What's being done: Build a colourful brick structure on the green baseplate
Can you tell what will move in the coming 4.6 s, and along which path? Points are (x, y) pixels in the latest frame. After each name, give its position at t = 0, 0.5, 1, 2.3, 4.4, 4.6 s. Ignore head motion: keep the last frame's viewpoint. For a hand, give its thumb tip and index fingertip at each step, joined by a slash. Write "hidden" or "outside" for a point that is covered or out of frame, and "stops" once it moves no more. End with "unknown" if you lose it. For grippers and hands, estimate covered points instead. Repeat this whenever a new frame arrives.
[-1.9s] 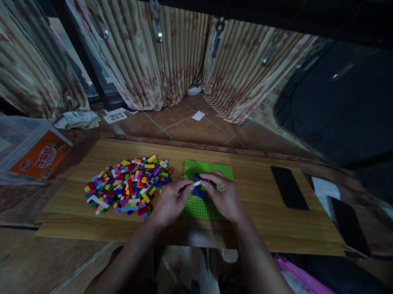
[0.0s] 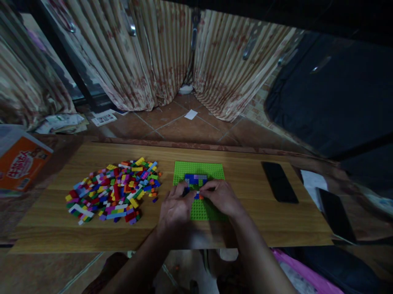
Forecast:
left hand: (190, 199)/(195, 193) (189, 201)/(195, 193) (198, 206)/(200, 193) (197, 206)/(200, 198) (162, 204)/(169, 198) (153, 194)/(156, 187)
right hand: (201, 191)/(199, 193) (202, 190)/(202, 190) (205, 191)/(205, 191) (209, 176)/(212, 178) unknown

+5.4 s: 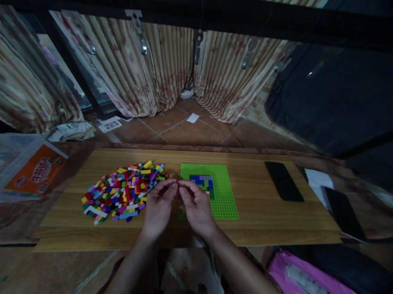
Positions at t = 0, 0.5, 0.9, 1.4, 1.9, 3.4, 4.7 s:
red brick: (178, 185) (189, 187) (204, 189) (206, 188) (205, 188) (205, 188) hidden
left hand: (180, 184)/(178, 182) (189, 186)/(186, 184) (197, 195)/(196, 186) (208, 202)/(206, 187) (210, 200)/(206, 184) (210, 208)/(209, 192) (213, 204)/(217, 194)
right hand: (181, 189)/(176, 184) (192, 190)/(187, 188) (207, 188)/(204, 187) (208, 190)/(206, 189) (209, 189)/(205, 190) (210, 187)/(209, 186) (227, 173)/(227, 171)

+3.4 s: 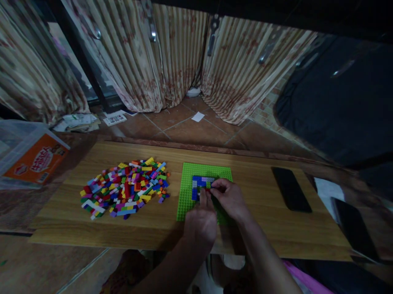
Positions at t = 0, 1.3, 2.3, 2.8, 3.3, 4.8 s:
left hand: (211, 212)/(211, 194) (215, 209)/(220, 198) (175, 212)/(183, 213) (192, 231)/(193, 235) (152, 191)/(153, 181) (159, 180)/(162, 200)
right hand: (212, 189)/(211, 188) (233, 177)/(233, 175) (182, 189)/(179, 189) (135, 210)/(139, 207) (155, 199)/(155, 192) (166, 189)/(161, 188)

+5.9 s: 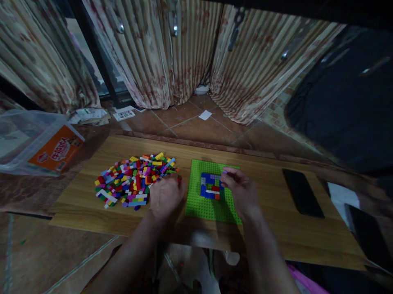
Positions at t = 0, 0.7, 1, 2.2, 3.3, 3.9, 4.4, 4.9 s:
small lilac brick: (224, 172) (215, 184) (211, 185) (207, 187) (209, 189) hidden hidden hidden
left hand: (180, 180)/(175, 184) (184, 183)/(173, 183) (183, 182)/(174, 182) (195, 188)/(200, 188) (205, 203)/(206, 190) (204, 202)/(205, 189) (206, 204)/(205, 189) (208, 203)/(210, 187)
right hand: (222, 174)/(223, 170) (217, 188)/(212, 183) (214, 190)/(208, 185) (210, 189)/(206, 189) (211, 186)/(215, 187) (211, 186)/(213, 184) (210, 185)/(214, 182) (216, 173)/(216, 175)

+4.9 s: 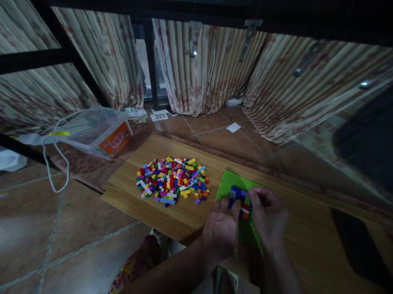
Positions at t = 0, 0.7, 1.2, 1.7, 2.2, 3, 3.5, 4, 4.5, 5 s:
small purple brick: hidden hidden (198, 187) (245, 193) (244, 198) (245, 200) (244, 201) (242, 204) (210, 200) (193, 197)
left hand: (237, 219)/(240, 203) (177, 165)/(182, 175) (185, 168)/(188, 176) (220, 192)/(219, 194) (225, 202)/(227, 197) (231, 207)/(232, 198) (231, 207)/(233, 198) (231, 209)/(233, 199) (181, 162)/(183, 163) (156, 160)/(156, 160)
right hand: (251, 190)/(250, 192) (196, 189)/(193, 183) (199, 190)/(197, 188) (248, 198)/(243, 196) (247, 203)/(242, 200) (250, 203)/(244, 201) (248, 206)/(242, 196) (244, 207)/(242, 200) (213, 205)/(208, 198) (194, 200)/(191, 194)

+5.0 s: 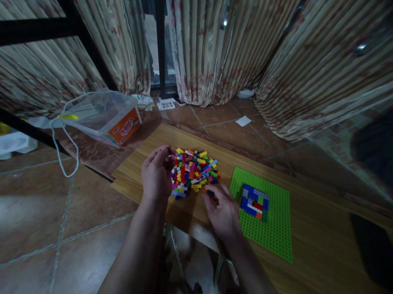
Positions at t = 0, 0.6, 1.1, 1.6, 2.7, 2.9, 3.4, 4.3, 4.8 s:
long yellow brick: (196, 186) (199, 184) (239, 184) (260, 196) (255, 197) stops
left hand: (170, 150)/(170, 150) (175, 150)/(174, 151) (225, 178)/(224, 177) (241, 195)/(240, 191) (241, 199)/(242, 195) (243, 202)/(245, 196) (244, 204)/(247, 196) (247, 208)/(249, 194) (246, 211)/(249, 195)
right hand: (206, 194)/(203, 188) (199, 187)/(197, 186) (238, 189)/(234, 182) (260, 198)/(257, 195) (260, 198)/(256, 193) (263, 197)/(258, 195) (258, 198)/(253, 197) (263, 198)/(258, 195) (263, 199)/(258, 196)

